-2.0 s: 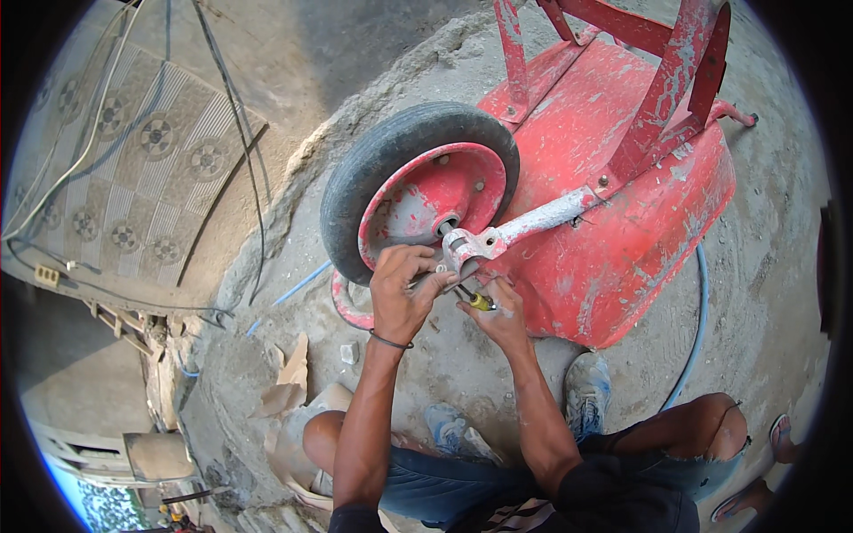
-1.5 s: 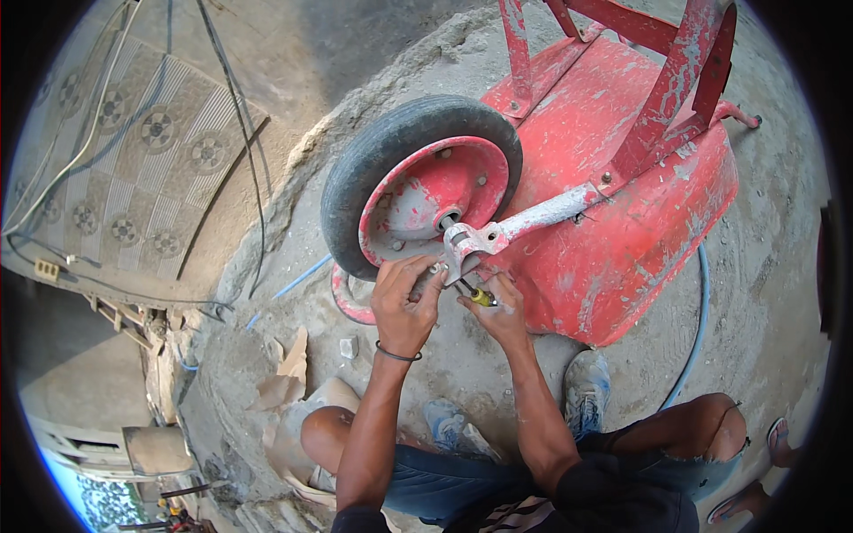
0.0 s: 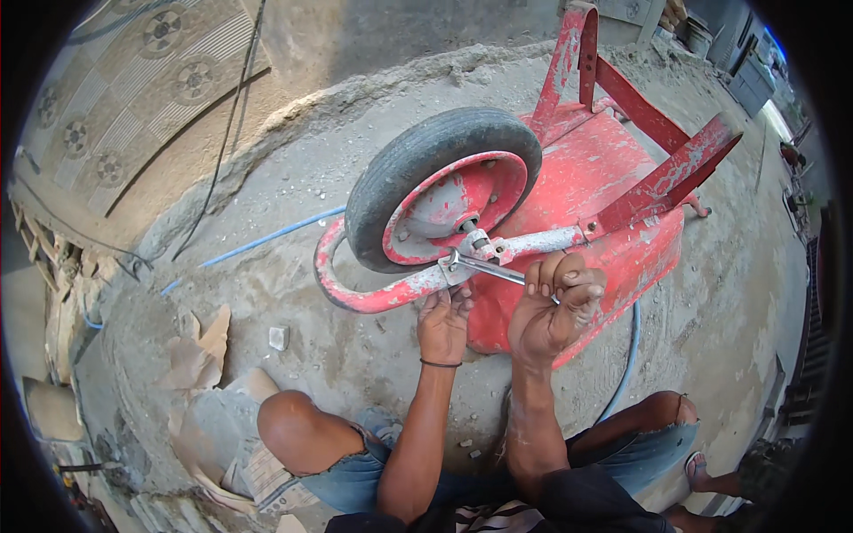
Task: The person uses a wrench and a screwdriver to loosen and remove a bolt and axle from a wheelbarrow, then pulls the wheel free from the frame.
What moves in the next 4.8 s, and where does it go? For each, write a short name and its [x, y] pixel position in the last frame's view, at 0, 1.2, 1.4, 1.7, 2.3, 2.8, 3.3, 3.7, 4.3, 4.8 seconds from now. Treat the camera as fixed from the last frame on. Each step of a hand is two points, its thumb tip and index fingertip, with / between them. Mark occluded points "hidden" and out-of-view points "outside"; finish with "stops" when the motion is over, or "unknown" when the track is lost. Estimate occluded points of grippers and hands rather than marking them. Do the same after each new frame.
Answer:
wheel with red hub and black tire: [444, 191] [444, 191] [444, 191] [444, 191] [444, 191] [444, 191] [444, 191] [429, 196] [427, 200] [425, 203]
silver wrench: [496, 270] [483, 261] [500, 279] [489, 319] [452, 382] stops
metal axle bracket: [472, 257] [472, 257] [472, 257] [472, 257] [472, 257] [479, 244] [473, 252] [476, 250] [489, 366] [472, 389]
left hand: [441, 291]/[447, 279] [454, 287]/[453, 271] [455, 285]/[452, 271] [431, 307]/[430, 300] [333, 325]/[331, 331] [470, 271]/[457, 243] [471, 271]/[454, 240] [468, 269]/[450, 239] [487, 372]/[474, 349] [414, 300]/[378, 282]
right hand: [599, 293]/[571, 283] [498, 316]/[495, 283] [505, 309]/[513, 281] [497, 348]/[497, 334] [467, 320]/[483, 286] [496, 254]/[476, 225] [493, 268]/[483, 220] [445, 176]/[443, 103] [434, 184]/[419, 110] [439, 186]/[420, 123]

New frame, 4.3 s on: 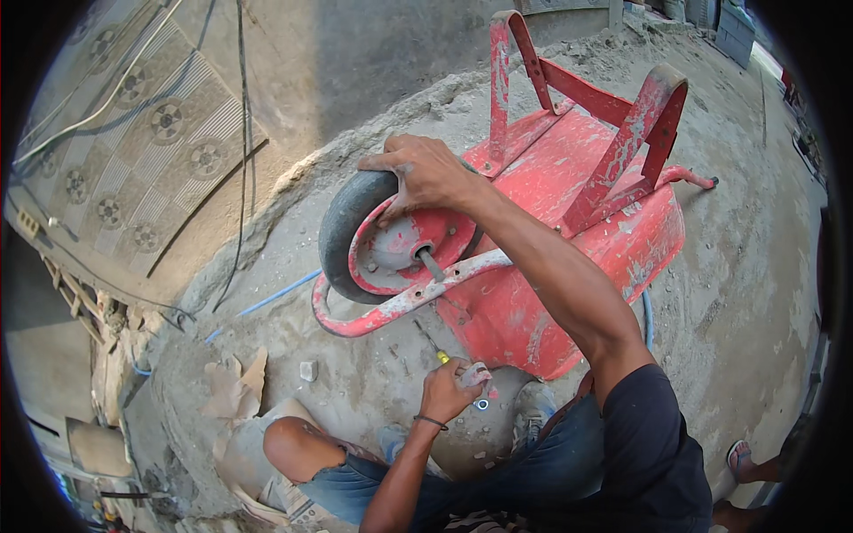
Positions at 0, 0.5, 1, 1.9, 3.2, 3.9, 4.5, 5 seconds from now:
wheel with red hub and black tire: [397, 237] [398, 240] [399, 235] [396, 238] [440, 262] [415, 259] [413, 257] [407, 253]
metal axle bracket: [473, 377] [445, 395] stops
metal axle bracket: hidden hidden hidden hidden [378, 221] [392, 215] [401, 220] [401, 219]
steel axle rod: [431, 264] [430, 267] [435, 263] [431, 275] [436, 231] [419, 233] stops
left hand: [482, 384]/[469, 364] [397, 324]/[362, 312] [431, 286]/[352, 258] [440, 276]/[336, 260] [478, 287]/[369, 302] [402, 235]/[403, 202] [411, 240]/[406, 220] [413, 237]/[409, 214]
right hand: [390, 224]/[366, 167] [397, 225]/[370, 176] [391, 211]/[368, 165] [402, 221]/[373, 184] [441, 238]/[430, 192] [431, 236]/[406, 199] [424, 240]/[405, 199] [409, 226]/[400, 192]

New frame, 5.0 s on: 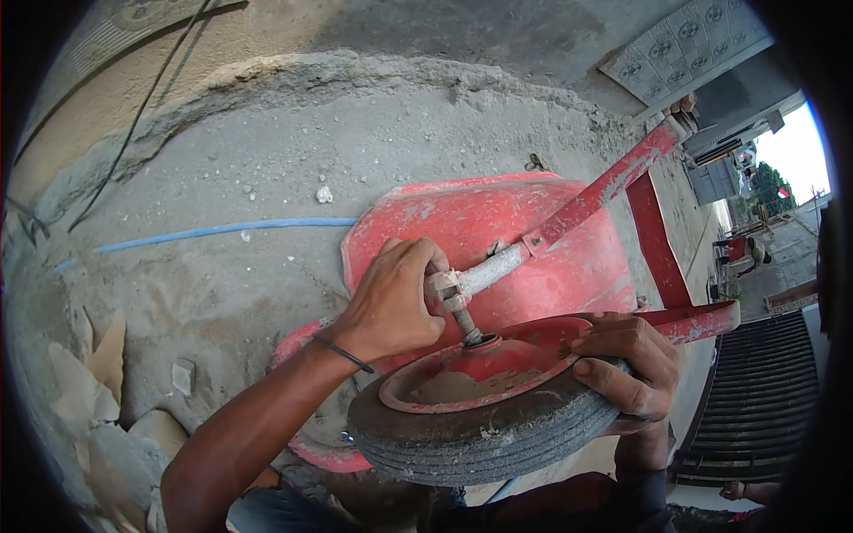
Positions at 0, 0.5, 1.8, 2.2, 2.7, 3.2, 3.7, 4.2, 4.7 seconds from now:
wheel with red hub and black tire: [488, 397] [485, 375] [540, 475] [568, 521] [509, 514] [475, 495] [431, 459] [413, 458] [416, 463]
steel axle rod: [467, 324] [511, 426] [538, 395] [544, 477] [497, 486] [458, 475] [464, 494] [446, 482] [436, 473]
left hand: [436, 310]/[443, 272] [461, 330]/[463, 323] [505, 381]/[540, 364] [521, 464]/[524, 450] [487, 474]/[482, 467] [452, 476]/[456, 466] [436, 472]/[436, 459] [436, 468]/[432, 454] [436, 475]/[430, 461]
right hand: [570, 422]/[575, 360] [550, 385]/[565, 337] [658, 532]/[714, 490] outside outside [513, 518]/[513, 518] [477, 518]/[485, 500] [455, 497]/[462, 489] [449, 519]/[462, 503]

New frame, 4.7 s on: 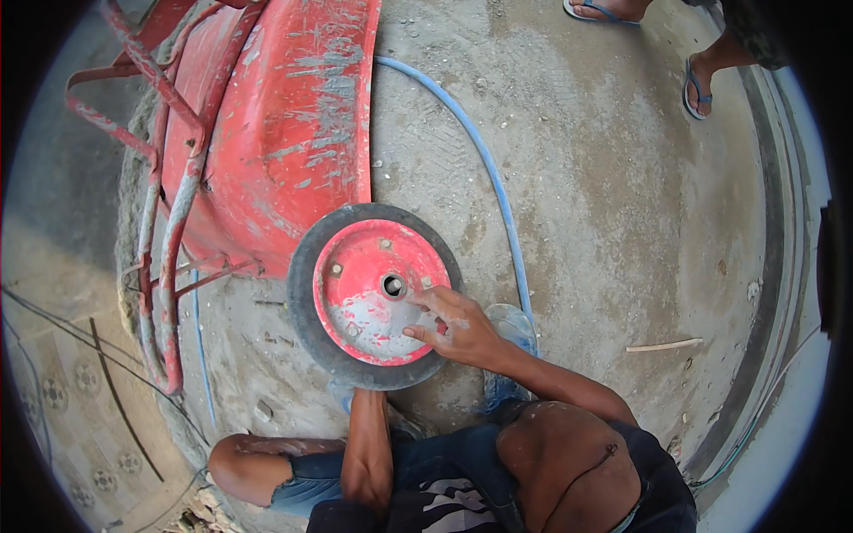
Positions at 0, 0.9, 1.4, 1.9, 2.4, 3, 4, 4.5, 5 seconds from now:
wheel with red hub and black tire: [377, 296] [527, 209] [532, 220] stops
steel axle rod: [395, 285] [473, 233] [467, 249] [454, 272] [470, 293] [468, 291] [468, 284] [458, 280] [421, 253]
left hand: [381, 292]/[376, 282] [474, 229]/[439, 228] [439, 254]/[417, 242] [439, 278]/[403, 240] [431, 284]/[430, 262] [408, 275]/[428, 263] [417, 269]/[434, 253] [425, 269]/[441, 258] [451, 244]/[438, 250]
right hand: [413, 333]/[413, 299] [578, 240]/[598, 205] [602, 243]/[624, 223] [482, 289]/[483, 269] [488, 305]/[487, 297] [488, 309]/[487, 289] [495, 307]/[498, 291] [499, 299]/[490, 297] [543, 246]/[553, 224]

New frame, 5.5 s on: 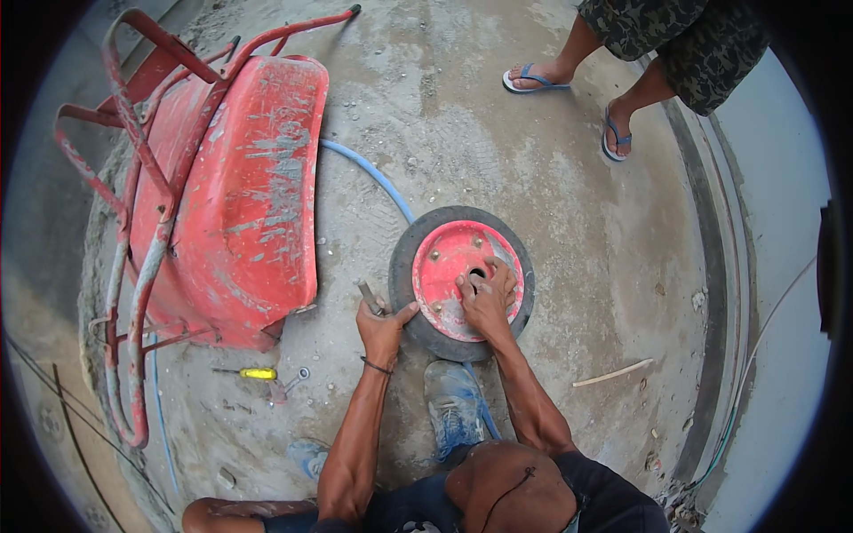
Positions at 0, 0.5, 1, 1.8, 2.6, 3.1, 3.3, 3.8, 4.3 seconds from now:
wheel with red hub and black tire: [461, 282] [403, 304] [425, 294] [423, 310] [439, 284] [391, 258] [364, 243] [348, 267] [341, 276]
steel axle rod: [372, 302] [335, 332] [357, 324] [367, 337] [376, 338] [342, 339] [340, 340] [332, 345] [318, 355]
left hand: [413, 302]/[384, 302] [363, 317]/[339, 325] [387, 315]/[364, 321] [387, 331]/[377, 322] [384, 324]/[381, 310] [349, 349]/[337, 338] [349, 347]/[336, 336] [333, 340]/[315, 343] [307, 361]/[305, 338]
right hand: [457, 281]/[466, 283] [424, 288]/[407, 287] [444, 295]/[429, 296] [438, 302]/[426, 304] [461, 295]/[449, 291] [407, 244]/[400, 254] [364, 232]/[367, 237] [369, 317]/[364, 296] [351, 371]/[347, 352]

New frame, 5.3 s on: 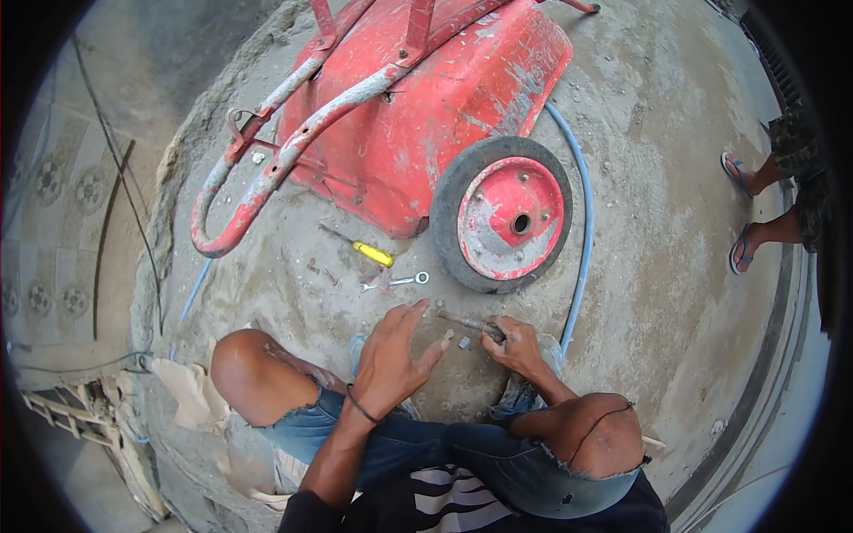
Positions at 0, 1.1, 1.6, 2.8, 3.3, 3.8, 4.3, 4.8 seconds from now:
steel axle rod: [472, 324] [451, 317] [456, 318] [465, 332] stops
left hand: [437, 342]/[416, 295] [248, 298]/[230, 272] [254, 295]/[234, 273] [256, 299]/[240, 277] [268, 291]/[249, 269] [271, 287]/[252, 264] [264, 294]/[246, 270] [254, 297]/[236, 273]
right hand: [484, 338]/[487, 324] [462, 328]/[467, 314] [465, 331]/[468, 316] [491, 347]/[494, 332] [522, 361]/[515, 351] [524, 352]/[516, 342] [525, 360]/[515, 351] [518, 378]/[515, 367]

